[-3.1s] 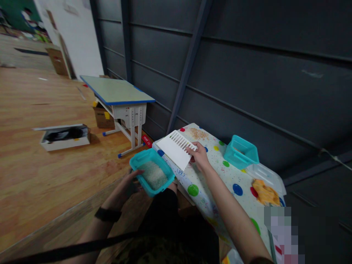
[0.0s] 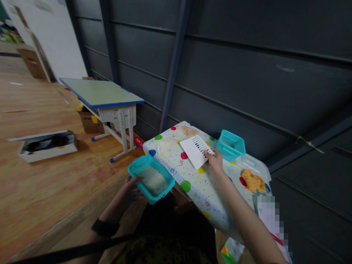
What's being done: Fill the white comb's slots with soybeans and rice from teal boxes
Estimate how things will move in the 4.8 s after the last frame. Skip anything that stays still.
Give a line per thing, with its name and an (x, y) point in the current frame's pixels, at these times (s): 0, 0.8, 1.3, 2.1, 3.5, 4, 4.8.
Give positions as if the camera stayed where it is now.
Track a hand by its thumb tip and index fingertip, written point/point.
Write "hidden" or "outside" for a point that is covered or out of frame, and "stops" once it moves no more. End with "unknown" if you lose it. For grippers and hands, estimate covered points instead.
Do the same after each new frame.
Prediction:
white wide-tooth comb: (196, 151) (178, 162) (190, 150) (187, 150) (181, 153) (174, 147) (172, 150)
teal box with rice: (151, 178) (150, 176) (148, 175) stops
left hand: (145, 177)/(139, 173) (143, 174)/(137, 171) (142, 173)/(136, 171) (140, 173)/(135, 171) (136, 176)/(134, 173) (136, 177)/(133, 173) (138, 172)/(137, 170)
right hand: (203, 150)/(207, 151) (186, 158)/(191, 159) (196, 148)/(201, 150) (195, 149)/(200, 149) (189, 150)/(191, 151) (183, 145)/(183, 142) (182, 147)/(181, 142)

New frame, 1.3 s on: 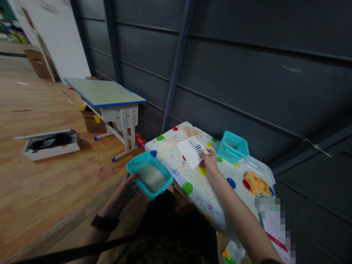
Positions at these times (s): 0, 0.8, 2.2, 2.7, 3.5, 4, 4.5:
white wide-tooth comb: (192, 151) (189, 151) (184, 154) (176, 147) (174, 151) (171, 150) (170, 152)
left hand: (144, 174)/(138, 171) (141, 174)/(137, 171) (138, 177)/(135, 174) (137, 177)/(135, 174) (140, 172)/(139, 171) stops
right hand: (198, 150)/(203, 151) (198, 150)/(202, 151) (191, 152)/(193, 152) (186, 146)/(185, 143) (184, 148)/(183, 143) (180, 148)/(180, 143) (180, 150)/(180, 144)

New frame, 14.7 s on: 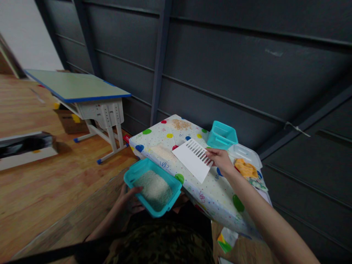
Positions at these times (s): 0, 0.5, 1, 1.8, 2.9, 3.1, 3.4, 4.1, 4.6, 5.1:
white wide-tooth comb: (194, 159) (194, 165) (188, 173) (187, 169) (186, 164) (189, 154) (184, 164) (185, 159) (187, 155) (176, 166)
teal box with rice: hidden (156, 188) (156, 187) (152, 186) (152, 185) (150, 184) (150, 183) (147, 182) stops
right hand: (204, 154)/(201, 153) (205, 158)/(201, 156) (198, 165)/(194, 163) (196, 162)/(192, 162) (196, 157)/(193, 156) (199, 149)/(197, 149) (193, 157)/(190, 156) (193, 153)/(191, 153) (196, 150)/(193, 149) (186, 157)/(183, 157)

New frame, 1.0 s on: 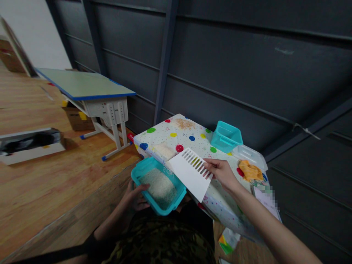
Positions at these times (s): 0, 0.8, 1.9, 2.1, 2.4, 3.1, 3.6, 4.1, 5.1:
white wide-tooth comb: (191, 172) (190, 169) (189, 163) (193, 154) (188, 163) (188, 159) (190, 155) (179, 165) (181, 157)
teal box with rice: (158, 186) (155, 184) (155, 183) (153, 182) (153, 181) (151, 180) (150, 179) (149, 179) (148, 177)
left hand: (150, 183)/(142, 177) (147, 181)/(138, 176) (145, 180)/(138, 175) (144, 179)/(137, 175) (145, 179)/(137, 174) (140, 178)/(134, 173) (140, 178)/(134, 173) (140, 176)/(133, 172) (138, 176)/(132, 171)
right hand: (201, 165)/(197, 163) (200, 161)/(196, 161) (199, 157)/(196, 155) (202, 149)/(200, 149) (196, 157)/(193, 156) (197, 153)/(195, 152) (199, 150)/(197, 149) (189, 157)/(186, 156) (191, 151)/(188, 150)

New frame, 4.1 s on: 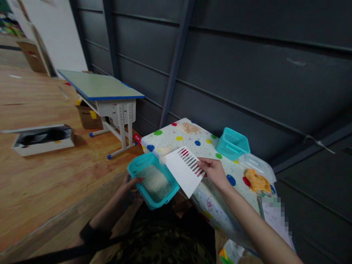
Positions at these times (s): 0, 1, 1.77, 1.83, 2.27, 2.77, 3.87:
white wide-tooth comb: (185, 169) (187, 161) (183, 167) (180, 169) (189, 147) (184, 147) (181, 150)
right hand: (196, 161)/(192, 161) (197, 156)/(194, 155) (193, 159)/(189, 158) (192, 160)/(188, 159) (199, 142)/(196, 141) (194, 142)/(190, 140) (189, 145)/(188, 145)

